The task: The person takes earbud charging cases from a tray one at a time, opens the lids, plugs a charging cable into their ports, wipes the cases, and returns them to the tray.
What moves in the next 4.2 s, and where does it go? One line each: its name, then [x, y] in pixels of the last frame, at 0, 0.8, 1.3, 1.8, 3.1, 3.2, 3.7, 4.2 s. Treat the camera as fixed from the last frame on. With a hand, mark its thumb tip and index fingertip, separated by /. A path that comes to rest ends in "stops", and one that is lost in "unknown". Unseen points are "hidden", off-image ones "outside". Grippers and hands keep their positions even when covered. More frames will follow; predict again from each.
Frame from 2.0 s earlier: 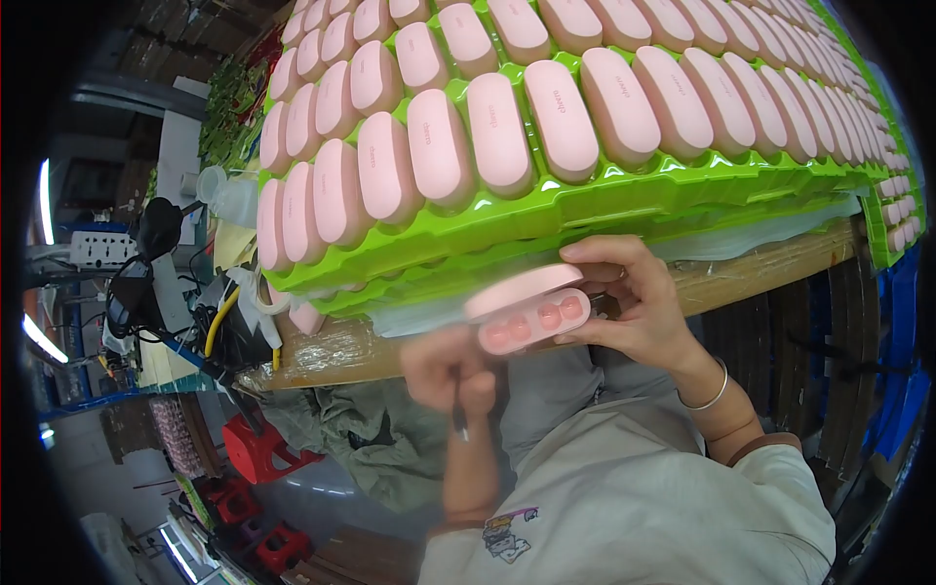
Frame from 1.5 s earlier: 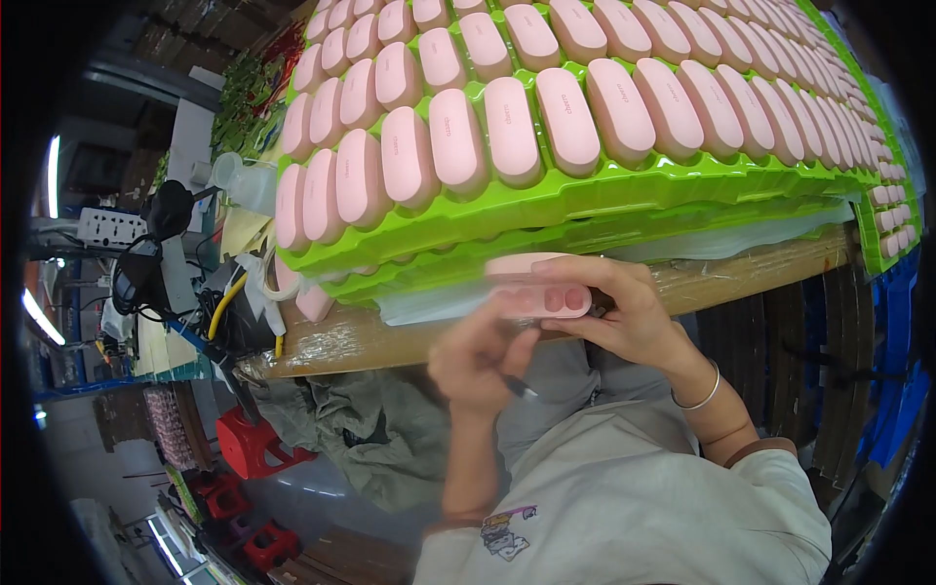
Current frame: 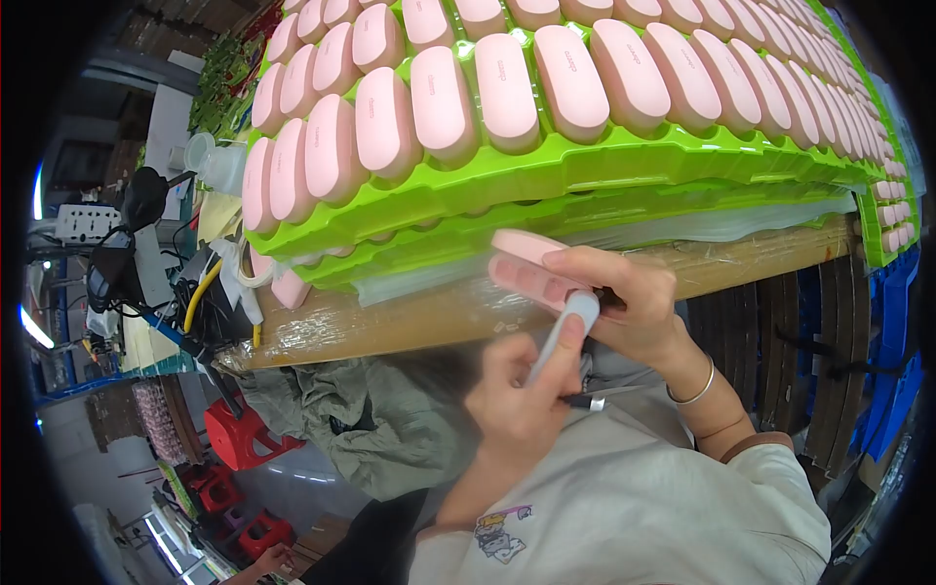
pink earbud charging case: [535, 271] [545, 281] [556, 290] [565, 290] [561, 318] [569, 320] [573, 334] [570, 346]
light blue cleaning brush: [556, 344] [504, 311] [431, 308] [446, 322] [401, 306] stops
short black charging cable plug: [584, 402] [541, 383] [495, 380] [452, 376] [498, 386] [504, 383] [513, 403] [477, 413]
left hand: [549, 361]/[570, 322] [513, 345]/[522, 296] [431, 327]/[425, 281] [451, 333]/[434, 307] [568, 379]/[497, 280] [569, 374]/[501, 280] [564, 373]/[505, 302] [535, 405]/[496, 328]
right hand: [559, 291]/[556, 250] [554, 299]/[557, 258] [559, 309]/[578, 266] [568, 310]/[578, 273] [559, 373]/[572, 248] [567, 380]/[580, 259] [580, 379]/[601, 253] [581, 394]/[605, 280]

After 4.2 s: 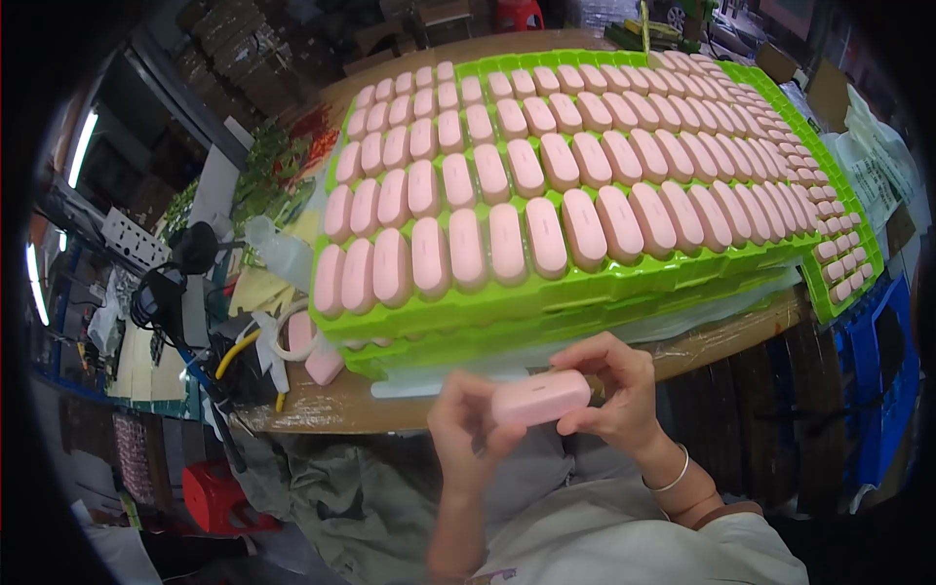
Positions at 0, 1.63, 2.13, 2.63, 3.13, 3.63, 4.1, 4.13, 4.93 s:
pink earbud charging case: [540, 398] [685, 49] hidden hidden hidden hidden hidden hidden hidden
pink earbud charging case: [445, 72] [445, 72] [445, 72] [445, 72] [444, 71] [448, 38] [529, 394] [519, 403] [517, 383]
short black charging cable plug: [480, 442] hidden hidden hidden [452, 430] [410, 448] [403, 461] [418, 458] hidden
right hand: [547, 425]/[561, 359] [704, 63]/[694, 39] unknown

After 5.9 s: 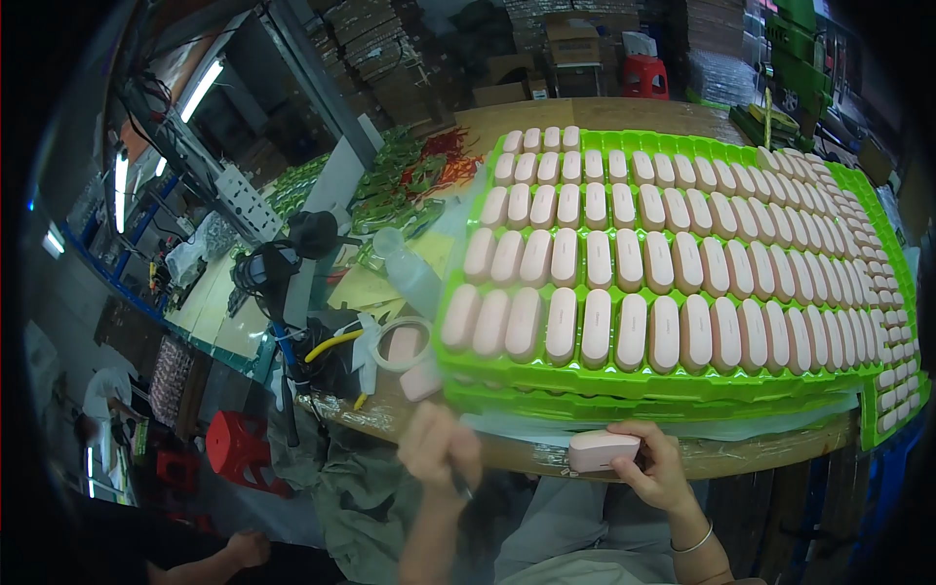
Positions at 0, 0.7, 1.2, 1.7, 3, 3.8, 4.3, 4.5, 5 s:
pink earbud charging case: [603, 452] [598, 455] [623, 467] [593, 460] [596, 451] [599, 460] [603, 465] [609, 466] [627, 453]
short black charging cable plug: [462, 488] [528, 490] [567, 487] [556, 484] [534, 489] [560, 493] [553, 488] [570, 497] [510, 491]
left hand: [477, 418]/[470, 421] [607, 485]/[587, 424] [608, 476]/[585, 427] [595, 461]/[585, 448] [557, 465]/[543, 430] [601, 484]/[587, 439] [599, 479]/[583, 432] [615, 483]/[596, 425] [558, 453]/[536, 435]
right hand: [611, 462]/[615, 429] [610, 476]/[621, 418] [610, 482]/[636, 434] [606, 477]/[621, 413] [612, 471]/[639, 402] [621, 469]/[634, 404] [616, 473]/[629, 430] [621, 474]/[635, 431] [618, 470]/[647, 418]

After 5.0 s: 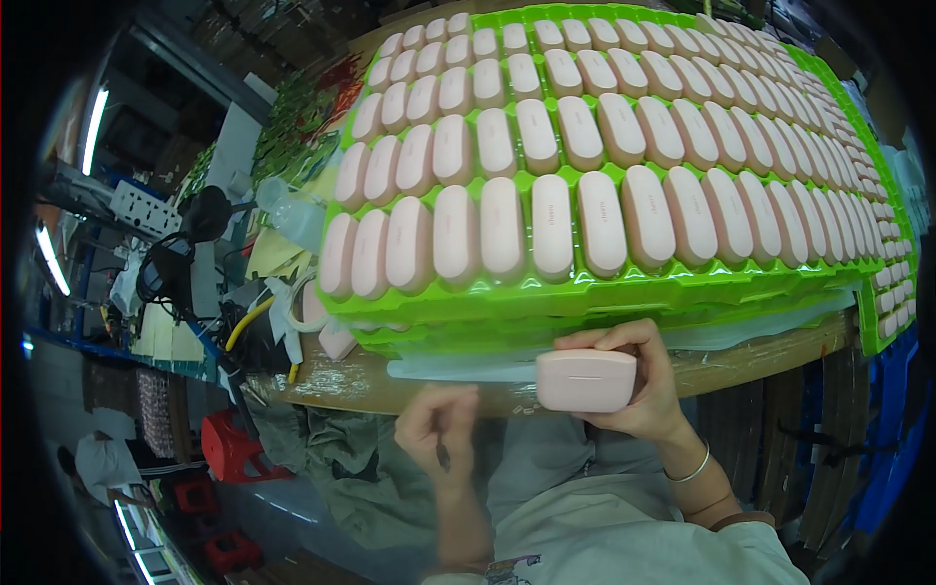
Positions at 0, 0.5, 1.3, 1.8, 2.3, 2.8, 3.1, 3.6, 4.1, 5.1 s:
pink earbud charging case: [586, 380] [588, 383] [591, 385] [594, 387] [593, 385] [600, 395] [601, 388] [604, 398] [569, 395] [546, 395]
light blue cleaning brush: [462, 370] [449, 402] [540, 415] [536, 421] [554, 431] [530, 409] [493, 388] [470, 385] [439, 383] [439, 383]
short black charging cable plug: [443, 456] hidden hidden hidden hidden hidden [499, 409] [502, 433] [476, 453] hidden
left hand: [493, 400]/[462, 380] [495, 402]/[486, 382] [545, 414]/[543, 393] [536, 413]/[533, 392] [546, 434]/[556, 413] [531, 414]/[535, 383] [495, 400]/[494, 372] [513, 395]/[522, 368] [530, 418]/[504, 370] [562, 406]/[528, 352]
right hand: [571, 416]/[597, 344] [566, 412]/[604, 356] [568, 405]/[609, 367] [566, 409]/[607, 364] [566, 410]/[607, 361] [568, 425]/[612, 369] [572, 420]/[613, 356] [584, 417]/[592, 345] [572, 428]/[577, 361] [560, 437]/[565, 361]

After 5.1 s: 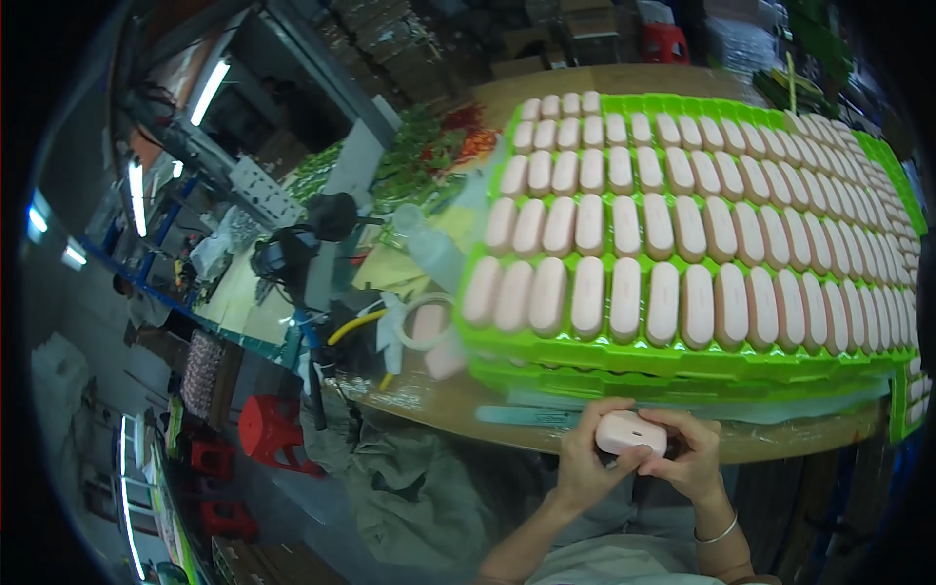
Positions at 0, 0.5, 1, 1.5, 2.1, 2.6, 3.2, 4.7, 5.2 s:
short black charging cable plug: hidden hidden [624, 488] [574, 453] [579, 458] [575, 461] [579, 478] stops
left hand: [644, 444]/[622, 400] [623, 447]/[625, 409] [646, 459]/[644, 422] [615, 435]/[612, 428] [613, 438]/[617, 419] [610, 440]/[615, 421] [624, 474]/[608, 401] [626, 482]/[607, 419] [624, 475]/[603, 420]
right hand: [634, 472]/[649, 412] [641, 463]/[646, 418] [632, 453]/[641, 414] [634, 469]/[660, 401] [630, 466]/[667, 392] [631, 458]/[666, 393] [637, 458]/[678, 379] [638, 474]/[654, 394] [640, 471]/[649, 393]

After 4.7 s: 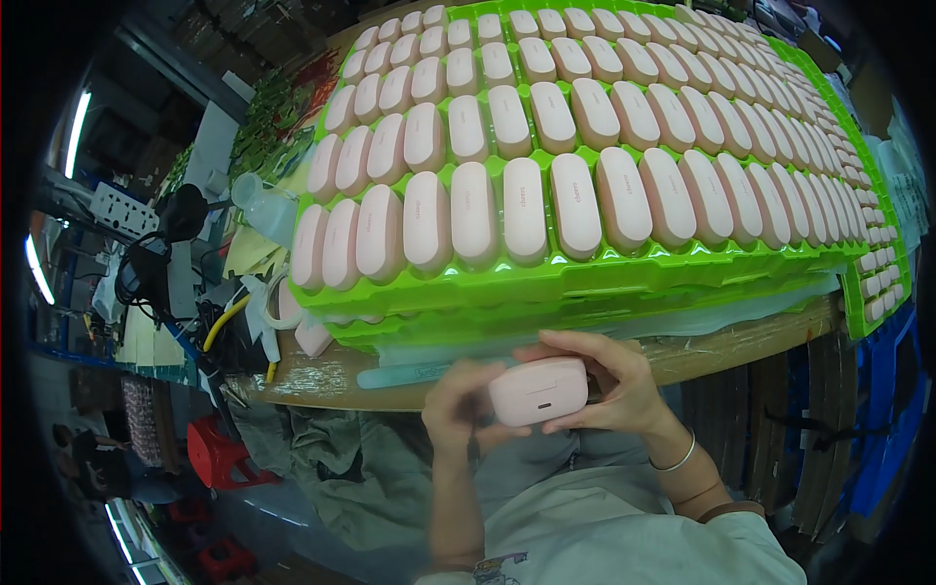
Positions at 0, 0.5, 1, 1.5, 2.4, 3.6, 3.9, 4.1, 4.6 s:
pink earbud charging case: [538, 392] [537, 388] [742, 21] hidden hidden hidden hidden hidden hidden
pink earbud charging case: [433, 16] [433, 16] [433, 16] [433, 16] [471, 39] [546, 381] [547, 396] [549, 393] [544, 385]
short black charging cable plug: [474, 449] [474, 444] hidden hidden [473, 433] [507, 432] [456, 429] [467, 439] [468, 431]
left hand: [538, 437]/[492, 366] [532, 431]/[490, 368] [517, 404]/[500, 359] [518, 395]/[510, 361] [510, 388]/[494, 351] [561, 405]/[541, 348] [481, 409]/[504, 346] [501, 441]/[499, 349] [509, 402]/[510, 363]
right hand: [547, 430]/[541, 327] [547, 427]/[534, 327] [741, 91]/[728, 17] outside [510, 4]/outside [564, 405]/[565, 317] [566, 415]/[560, 337] [568, 413]/[565, 334] [563, 413]/[560, 323]

